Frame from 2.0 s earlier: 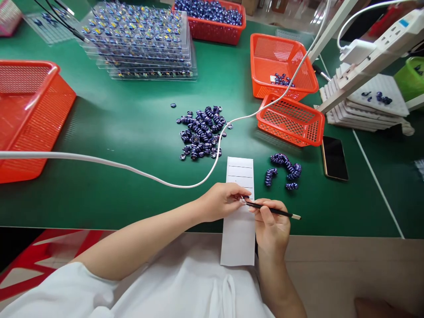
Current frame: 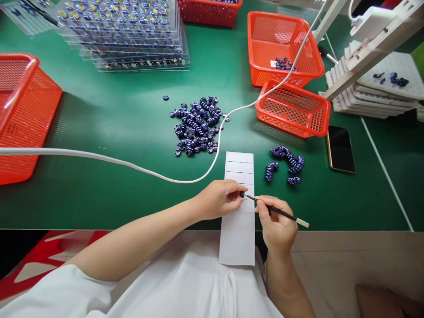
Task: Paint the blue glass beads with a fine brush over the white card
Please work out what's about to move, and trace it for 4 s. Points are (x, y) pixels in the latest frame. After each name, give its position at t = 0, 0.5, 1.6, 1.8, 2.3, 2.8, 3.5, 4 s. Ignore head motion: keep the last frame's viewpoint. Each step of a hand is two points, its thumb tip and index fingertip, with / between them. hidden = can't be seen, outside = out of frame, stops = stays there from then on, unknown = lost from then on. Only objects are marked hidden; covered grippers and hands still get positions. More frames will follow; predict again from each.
fine black brush with pale end: (277, 210) (281, 213) (278, 211) (288, 215) (312, 222) (316, 223) (313, 221) (280, 208)
small blue glass bead: (242, 194) (241, 193) (241, 193) (224, 169) hidden hidden hidden hidden
left hand: (241, 198)/(249, 193) (239, 198)/(248, 192) (239, 196)/(248, 190) (223, 174)/(228, 164) (243, 181)/(251, 170) (268, 181)/(269, 181) (261, 188)/(274, 183) (228, 191)/(235, 192)
right hand: (260, 204)/(262, 202) (264, 206)/(267, 202) (261, 204)/(263, 202) (269, 207)/(272, 205) (298, 210)/(302, 211) (305, 211)/(307, 213) (302, 209)/(303, 211) (263, 201)/(264, 201)

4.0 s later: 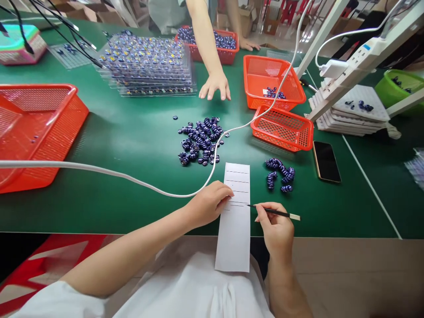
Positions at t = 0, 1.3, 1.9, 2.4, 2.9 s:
fine black brush with pale end: (274, 212) (273, 209) (215, 139) (221, 116) (224, 123)
bunch of blue glass beads: (201, 141) (201, 141) (194, 152) (191, 113) (191, 113)
left hand: (227, 196)/(233, 198) (176, 170)/(180, 171) (190, 157)/(189, 156) (186, 128)/(186, 132) unknown
right hand: (258, 206)/(260, 207) (260, 209)/(257, 207) (205, 141)/(211, 143) (212, 113)/(218, 117) (216, 120)/(222, 123)

